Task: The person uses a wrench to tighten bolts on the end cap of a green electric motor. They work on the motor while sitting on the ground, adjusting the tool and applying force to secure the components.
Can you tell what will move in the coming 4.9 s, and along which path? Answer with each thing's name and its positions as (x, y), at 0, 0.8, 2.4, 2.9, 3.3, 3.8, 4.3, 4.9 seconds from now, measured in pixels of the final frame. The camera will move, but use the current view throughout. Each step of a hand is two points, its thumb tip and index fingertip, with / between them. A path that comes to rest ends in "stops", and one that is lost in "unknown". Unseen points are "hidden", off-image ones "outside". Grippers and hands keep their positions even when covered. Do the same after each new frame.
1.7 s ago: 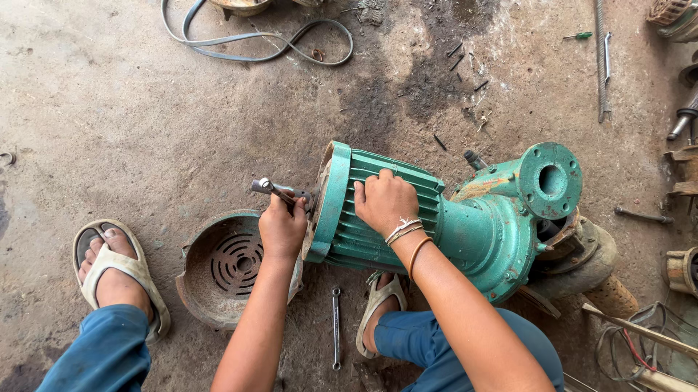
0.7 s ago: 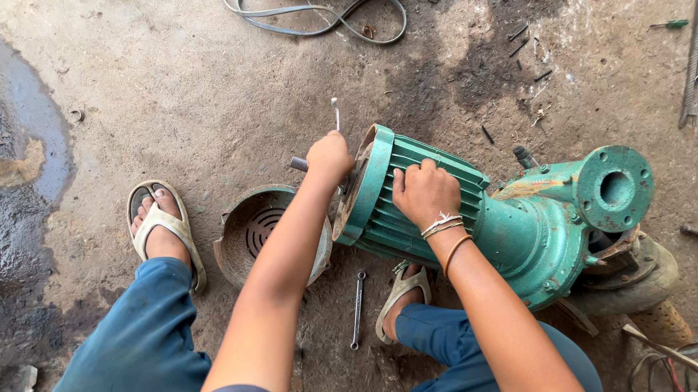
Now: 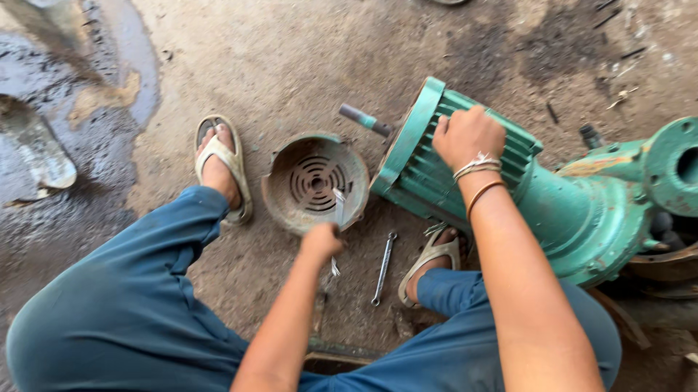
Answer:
silver ring wrench: (337, 231) hidden hidden hidden hidden hidden (395, 224) (395, 224)
green electric pump motor: (518, 191) (463, 138) hidden hidden hidden (512, 153) (560, 163) (564, 163)
left hand: (341, 245)/(338, 233) (361, 127)/(356, 126) unknown
right hand: (442, 119)/(461, 127) (412, 105)/(431, 107) unknown

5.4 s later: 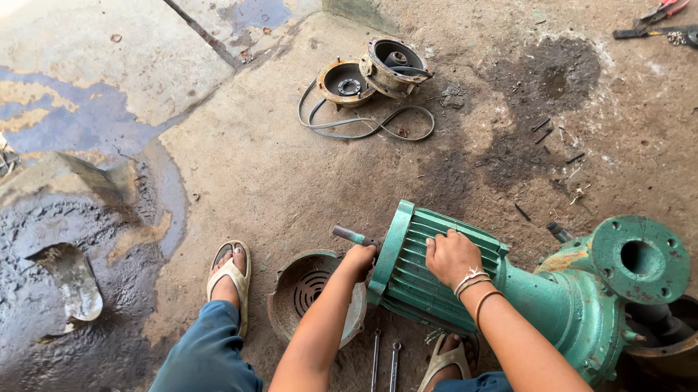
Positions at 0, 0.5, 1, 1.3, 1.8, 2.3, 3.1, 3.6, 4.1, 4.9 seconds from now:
silver ring wrench: (375, 359) (375, 359) (375, 359) (375, 359) (375, 359) (375, 359) (375, 359) (374, 332) (392, 372) (358, 263)
green electric pump motor: (502, 289) (494, 291) (496, 294) (500, 296) (494, 288) (494, 278) (481, 274) (472, 272) (461, 267) (442, 261)
small dark bolt: hidden hidden hidden hidden (347, 257) (342, 282) stops
left hand: (373, 250)/(374, 260) (377, 243)/(380, 255) (379, 245)/(383, 256) (380, 247)/(384, 258) (354, 263)/(352, 284) (366, 361)/(358, 357) (374, 350)/(372, 344) (374, 368)/(373, 362) (394, 379)/(392, 373) (368, 245)/(367, 238)

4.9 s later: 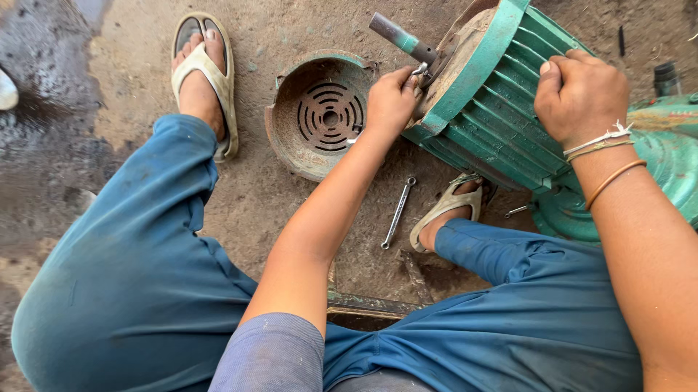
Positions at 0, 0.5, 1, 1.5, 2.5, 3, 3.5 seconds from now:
green electric pump motor: (551, 125) (547, 120) (542, 119) (537, 117) (540, 116) (535, 117) (534, 117)

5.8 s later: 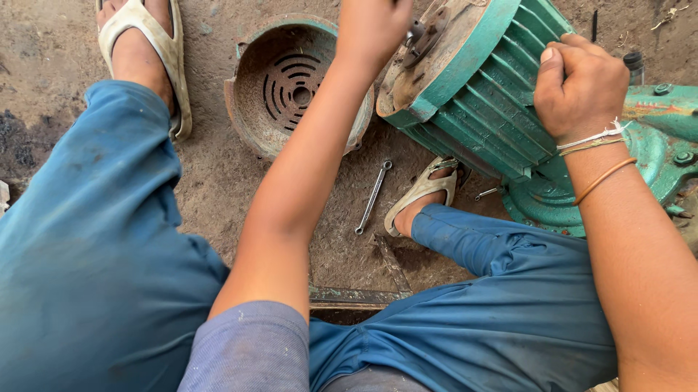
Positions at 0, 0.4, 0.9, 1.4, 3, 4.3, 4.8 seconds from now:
silver ring wrench: (404, 17) (367, 59) (384, 81) (382, 85) (399, 20) (383, 67) hidden
left hand: (403, 0)/(394, 3) (395, 49)/(389, 51) (402, 64)/(396, 54) (403, 70)/(398, 61) (402, 3)/(395, 3) (407, 50)/(397, 49) unknown

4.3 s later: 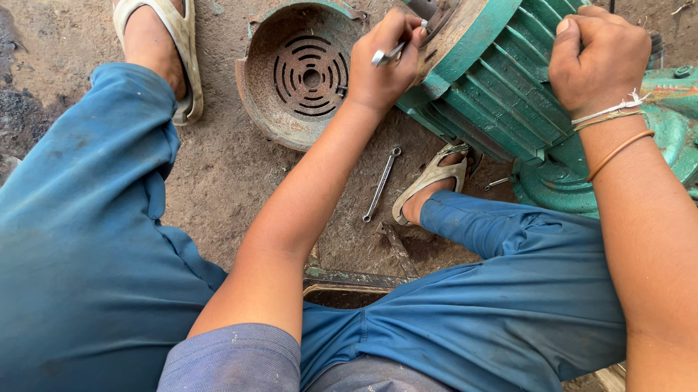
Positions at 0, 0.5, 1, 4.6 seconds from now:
green electric pump motor: (543, 96) (552, 92) (544, 95) (530, 77)
right hand: (579, 37)/(566, 34) (581, 29)/(568, 28) (580, 30)/(568, 31) (597, 22)/(580, 23)

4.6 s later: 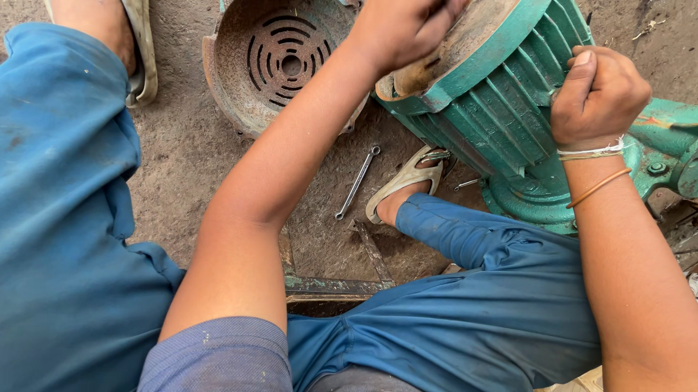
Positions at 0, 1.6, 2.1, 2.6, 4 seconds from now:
left hand: (455, 7)/(449, 8) (431, 45)/(431, 37) unknown

